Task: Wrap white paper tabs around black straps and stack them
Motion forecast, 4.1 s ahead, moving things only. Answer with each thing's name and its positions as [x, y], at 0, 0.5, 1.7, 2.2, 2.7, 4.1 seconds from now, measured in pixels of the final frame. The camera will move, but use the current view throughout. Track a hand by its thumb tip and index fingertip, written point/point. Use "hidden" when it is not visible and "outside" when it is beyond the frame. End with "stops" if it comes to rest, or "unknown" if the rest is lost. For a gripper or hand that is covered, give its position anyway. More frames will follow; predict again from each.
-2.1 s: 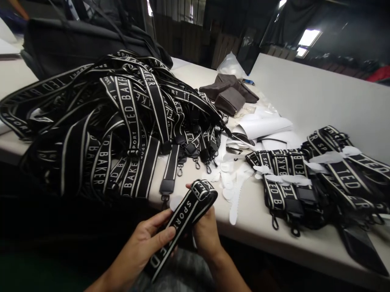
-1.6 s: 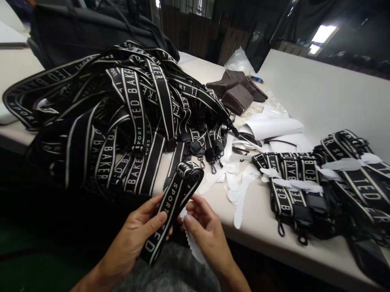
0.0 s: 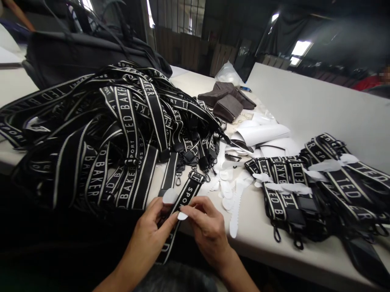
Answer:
black lettered strap: [181, 209] [181, 217] [174, 221] stops
left hand: [178, 211]/[177, 205] [180, 212]/[177, 212] [168, 201]/[170, 195] [168, 198]/[170, 203] [169, 195]/[167, 200] [172, 197]/[171, 198]
right hand: [190, 214]/[178, 211] [182, 213]/[171, 214] [180, 197]/[176, 202] [175, 202]/[168, 200] [170, 198]/[168, 196] [172, 196]/[169, 201]

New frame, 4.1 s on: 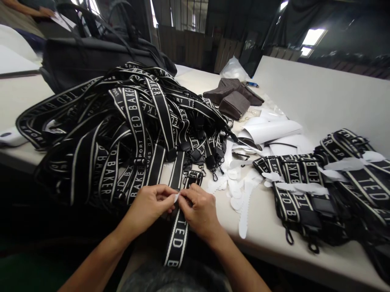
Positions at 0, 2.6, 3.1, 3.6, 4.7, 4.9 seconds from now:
black lettered strap: [182, 221] [369, 179] [369, 179] [369, 179] hidden hidden
white paper tab: [177, 197] [345, 165] [345, 165] [345, 165] hidden hidden
black lettered strap: hidden hidden [159, 104] [136, 101] [125, 25] hidden
right hand: [180, 195]/[177, 199] [256, 139]/[251, 135] [152, 106]/[163, 102] [122, 93]/[153, 111] outside unknown

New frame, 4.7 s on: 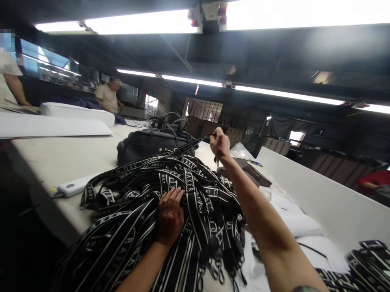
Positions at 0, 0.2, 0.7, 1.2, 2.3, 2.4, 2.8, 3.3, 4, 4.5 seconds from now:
black lettered strap: [192, 145] [227, 91] [345, 105] outside [166, 260] [157, 268] [156, 278] [166, 253] [186, 254] outside
left hand: [178, 205]/[184, 192] [178, 205]/[185, 192] [295, 289]/[245, 178] unknown
right hand: [211, 137]/[211, 137] [263, 81]/[261, 84] unknown

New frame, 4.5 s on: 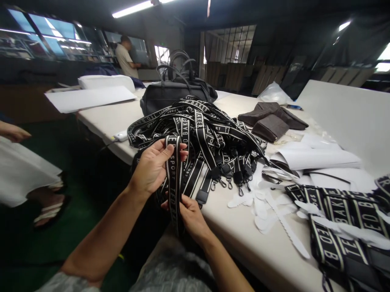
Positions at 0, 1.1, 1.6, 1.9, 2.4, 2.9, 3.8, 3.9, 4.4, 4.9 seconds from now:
black lettered strap: [174, 182] [170, 186] [191, 215] [205, 235] [224, 215] [223, 215] [231, 219] [235, 220] [252, 225] [274, 242]
left hand: [176, 146]/[177, 144] [171, 204]/[172, 186] [192, 231]/[197, 217] [211, 268]/[222, 214] [225, 218]/[225, 226] [230, 214]/[231, 222] [233, 225]/[231, 215] [232, 234]/[229, 212] [232, 239]/[240, 220] [255, 243]/[263, 237]

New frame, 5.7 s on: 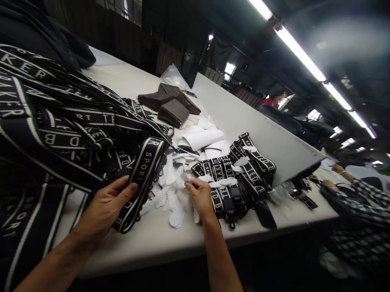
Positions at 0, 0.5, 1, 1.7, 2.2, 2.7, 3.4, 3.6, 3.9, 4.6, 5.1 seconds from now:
black lettered strap: [140, 183] [120, 185] [125, 187] [152, 225] hidden hidden [183, 249] [182, 248] [174, 251] [195, 271] [174, 281]
white paper tab: [152, 203] [152, 203] [153, 206] [202, 197] [208, 242] outside [199, 252] [194, 252] [197, 251] [194, 265] [164, 265]
white paper tab: [190, 191] [187, 182] [197, 214] hidden hidden hidden hidden hidden hidden hidden hidden
left hand: [144, 183]/[144, 181] [121, 182]/[131, 180] [131, 187]/[135, 182] [152, 225]/[155, 215] unknown
right hand: [186, 183]/[184, 187] [183, 180]/[180, 173] [159, 202]/[162, 198] [203, 194]/[200, 192] outside/[202, 268] outside/[215, 291] [209, 265]/[202, 251] [203, 265]/[196, 252] [203, 269]/[198, 255] [191, 265]/[191, 259] [172, 283]/[169, 274]

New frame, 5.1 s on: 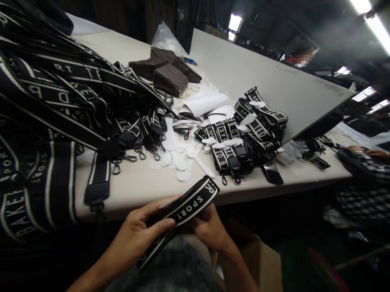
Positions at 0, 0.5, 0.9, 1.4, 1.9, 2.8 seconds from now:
black lettered strap: [182, 215] [169, 192] [172, 177] [166, 181] [163, 183] [164, 188]
white paper tab: [171, 203] [174, 214] [172, 171] [170, 162] [168, 160] [171, 162]
left hand: [176, 218]/[177, 200] [167, 203]/[164, 185] [174, 182]/[176, 169] [168, 160]/[170, 164] [168, 156]/[167, 164] [168, 161]/[172, 163]
right hand: [179, 215]/[177, 210] [179, 216]/[170, 206] [179, 178]/[174, 177] [173, 163]/[173, 167] [169, 163]/[170, 166] [172, 163]/[172, 167]

